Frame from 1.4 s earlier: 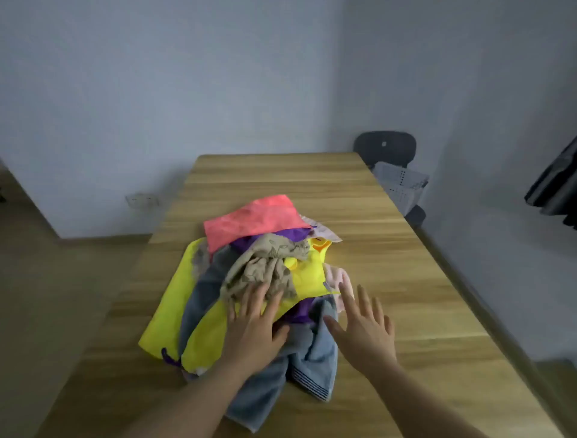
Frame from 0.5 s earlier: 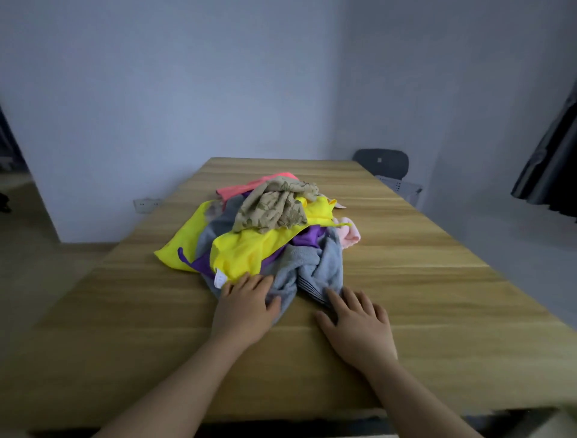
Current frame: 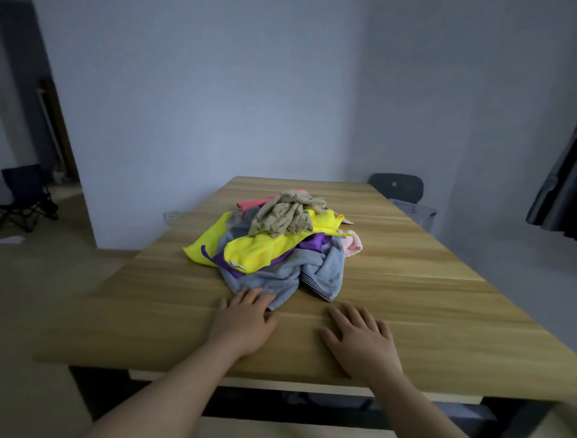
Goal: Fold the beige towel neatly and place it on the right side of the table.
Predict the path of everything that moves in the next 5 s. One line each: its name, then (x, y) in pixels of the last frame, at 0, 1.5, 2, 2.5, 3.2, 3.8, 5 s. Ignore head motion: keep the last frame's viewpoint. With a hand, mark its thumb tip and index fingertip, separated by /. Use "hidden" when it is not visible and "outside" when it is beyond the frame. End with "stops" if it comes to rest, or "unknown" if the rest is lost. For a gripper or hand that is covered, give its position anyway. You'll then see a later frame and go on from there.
beige floral towel: (286, 214) (288, 205) (290, 201) (295, 222) (301, 290) (290, 291) (298, 309)
yellow towel with white tag: (275, 245) (287, 228) (289, 220) (281, 218) stops
pile of mixed colored cloths: (275, 246) (273, 231) (278, 225) stops
left hand: (277, 308)/(274, 290) (290, 247)/(282, 218) (294, 227)/(282, 217) (305, 252)/(300, 226) (290, 271)/(290, 260) (245, 273)/(237, 256) (289, 295)/(286, 275)
right hand: (320, 322)/(327, 300) (294, 252)/(308, 229) (299, 242)/(313, 216) (315, 252)/(334, 225) (335, 274)/(345, 303) (341, 298)/(340, 296) (309, 291)/(312, 275)

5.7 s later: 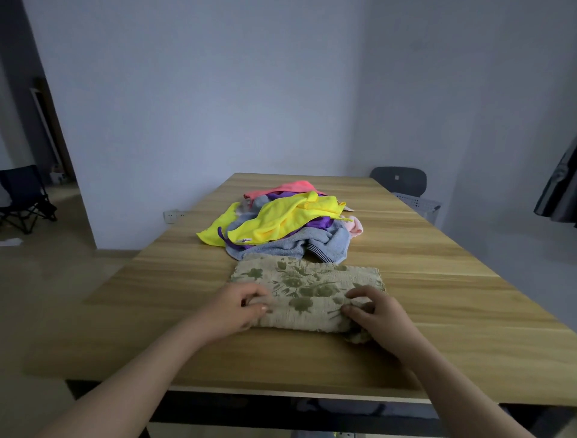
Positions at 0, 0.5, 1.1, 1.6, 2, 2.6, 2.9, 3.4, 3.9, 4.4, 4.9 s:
beige floral towel: (307, 295) (304, 291) (310, 296) (300, 334) (299, 335) (300, 291) (299, 279) (300, 286) (301, 299) (307, 295) (304, 289)
yellow towel with white tag: (287, 217) (287, 217) (287, 217) (287, 217) (287, 217) (286, 210) stops
pile of mixed colored cloths: (285, 223) (285, 223) (285, 223) (285, 223) (285, 223) (283, 216) stops
left hand: (268, 305)/(275, 302) (282, 308)/(277, 298) (247, 294)/(257, 279) (270, 283)/(278, 270) (286, 262)/(282, 240) (295, 247)/(285, 223) (294, 234)/(286, 214) (289, 266)/(286, 249) (269, 280)/(273, 265) (282, 358)/(298, 309) (225, 324)/(253, 309)
right hand: (340, 305)/(342, 296) (329, 320)/(334, 300) (362, 287)/(374, 303) (335, 290)/(333, 279) (323, 272)/(334, 256) (304, 250)/(313, 229) (302, 236)/(311, 219) (315, 267)/(319, 252) (331, 284)/(331, 279) (331, 370)/(319, 320) (363, 325)/(348, 310)

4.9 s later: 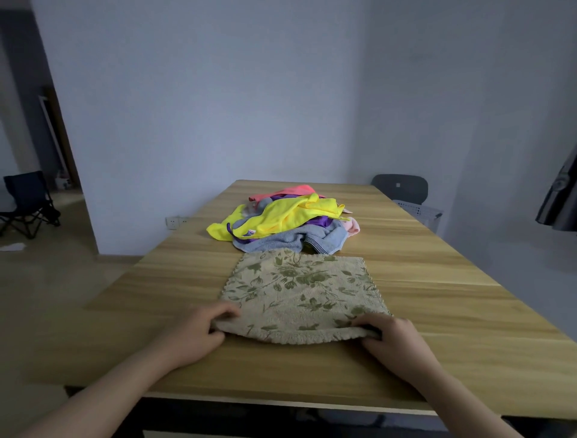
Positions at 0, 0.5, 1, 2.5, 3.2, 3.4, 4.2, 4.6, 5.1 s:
beige floral towel: (302, 298) (306, 284) (302, 273) (318, 287) (333, 285) (337, 284) (291, 277) (294, 279) (311, 281)
left hand: (223, 332)/(251, 318) (230, 269)/(240, 269) (245, 252)/(236, 254) (304, 279)/(298, 265) (326, 287)/(320, 267) (306, 259)/(303, 244) (265, 251)/(269, 242) (271, 265)/(276, 258) (273, 271)/(279, 250)
right hand: (362, 335)/(346, 319) (388, 290)/(381, 290) (353, 259)/(361, 250) (374, 284)/(386, 279) (402, 284)/(406, 280) (404, 284)/(406, 266) (288, 242)/(290, 239) (319, 274)/(321, 265) (322, 279)/(317, 275)

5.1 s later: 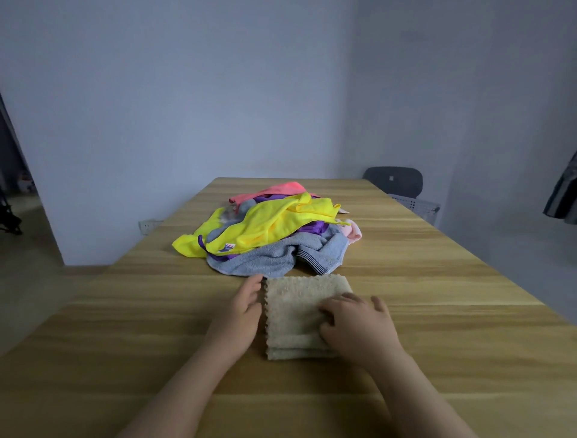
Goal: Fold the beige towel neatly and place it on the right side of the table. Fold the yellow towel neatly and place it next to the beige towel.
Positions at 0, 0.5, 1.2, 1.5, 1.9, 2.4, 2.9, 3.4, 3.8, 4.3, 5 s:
beige floral towel: (309, 316) (365, 309) (450, 284) (444, 260) stops
yellow towel with white tag: (272, 220) (272, 220) (272, 220) (272, 220) (272, 220) (272, 220) (277, 218) (328, 252) (328, 298) (321, 298) (312, 308)
left hand: (257, 300)/(265, 271) (274, 296)/(282, 281) (344, 295)/(345, 291) (338, 264)/(329, 260) (331, 269)/(325, 256) (292, 250)/(294, 252) (253, 237)/(255, 234) (332, 230)/(343, 225) (298, 278)/(287, 266) (302, 304)/(294, 278) (253, 309)/(247, 283)
right hand: (324, 311)/(316, 302) (327, 308)/(328, 287) (415, 290)/(411, 273) (418, 265)/(412, 252) (410, 260)/(412, 243) (362, 274)/(356, 268) (356, 272)/(352, 273) (373, 284)/(370, 273) (369, 296)/(367, 282) (345, 303)/(339, 298) (373, 303)/(373, 294)

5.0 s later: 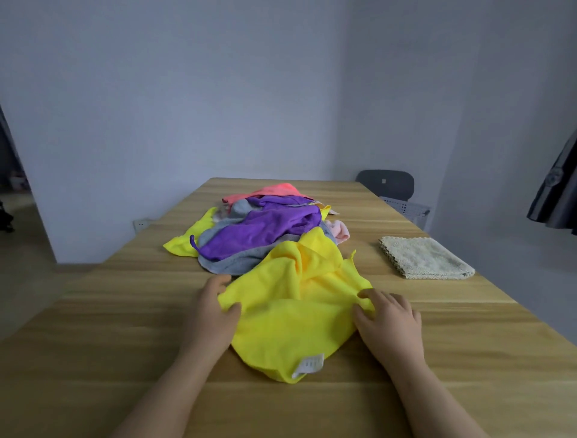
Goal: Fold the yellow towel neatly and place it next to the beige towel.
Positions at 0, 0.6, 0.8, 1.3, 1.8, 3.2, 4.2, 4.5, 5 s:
yellow towel with white tag: (298, 305) (307, 316) (301, 317) (287, 325) (274, 339) (267, 365) (273, 364) stops
left hand: (240, 305)/(236, 280) (258, 311)/(256, 297) (229, 321)/(215, 317) (270, 346)/(265, 309) (284, 350)/(258, 314) (222, 373)/(218, 330) (286, 319)/(276, 289) stops
right hand: (355, 300)/(356, 292) (342, 299)/(360, 327) (345, 298)/(355, 322) (335, 305)/(335, 316) (331, 311)/(332, 312) (318, 369)/(327, 342) (355, 291)/(353, 278) (374, 291)/(362, 266) (323, 305)/(335, 287)

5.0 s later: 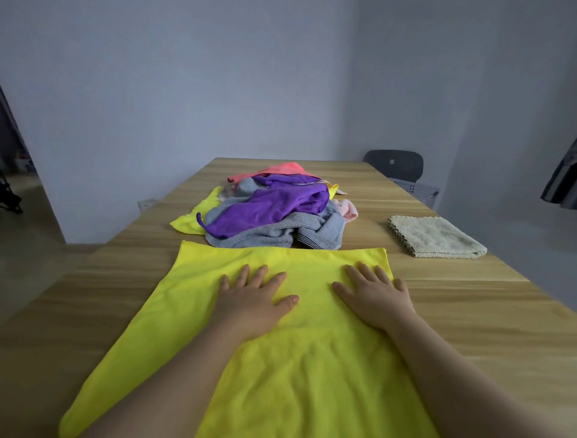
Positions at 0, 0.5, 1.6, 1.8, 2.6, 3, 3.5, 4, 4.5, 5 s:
yellow towel with white tag: (284, 334) (294, 341) (342, 334) (340, 334) (338, 354) (263, 366) (247, 354) (288, 347) (350, 332) (338, 307)
left hand: (295, 294)/(284, 267) (312, 297)/(294, 272) (417, 283)/(442, 279) (411, 274)/(415, 291) (331, 230)/(342, 222) (246, 248)/(250, 236) (189, 288)/(200, 271) (227, 296)/(234, 274) (288, 299)/(288, 280) (283, 289)/(282, 281)
right hand: (333, 282)/(344, 264) (423, 302)/(439, 298) (458, 324)/(456, 320) (455, 325)/(460, 325) (416, 291)/(431, 293) (248, 347)/(256, 342) (154, 390)/(161, 392) (298, 320)/(304, 294) (332, 311)/(341, 303) (313, 310)/(306, 289)

